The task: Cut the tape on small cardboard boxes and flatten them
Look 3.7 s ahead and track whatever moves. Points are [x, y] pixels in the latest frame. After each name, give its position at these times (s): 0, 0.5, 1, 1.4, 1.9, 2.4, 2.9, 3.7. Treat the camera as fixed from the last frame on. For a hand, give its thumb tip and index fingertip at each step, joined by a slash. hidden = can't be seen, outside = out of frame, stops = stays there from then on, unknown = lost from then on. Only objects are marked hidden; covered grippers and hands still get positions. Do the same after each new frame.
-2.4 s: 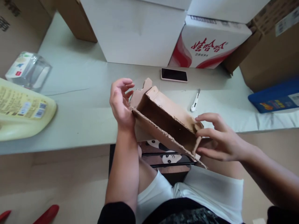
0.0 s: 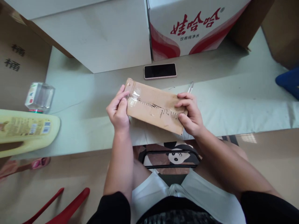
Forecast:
small brown cardboard box: [156, 106] [155, 107] [139, 95] [145, 72] [148, 99] [144, 103] [144, 103] [141, 104]
white utility knife: [190, 89] [190, 89] [190, 89] [190, 89] [190, 89] [190, 89] [185, 95] [188, 93]
right hand: [178, 116]/[175, 108] [183, 112]/[179, 102] [170, 123]/[156, 109] [170, 118]/[162, 96] [182, 102]/[174, 104] [167, 113]/[161, 109] [182, 108]/[182, 101] [185, 104]/[191, 100]

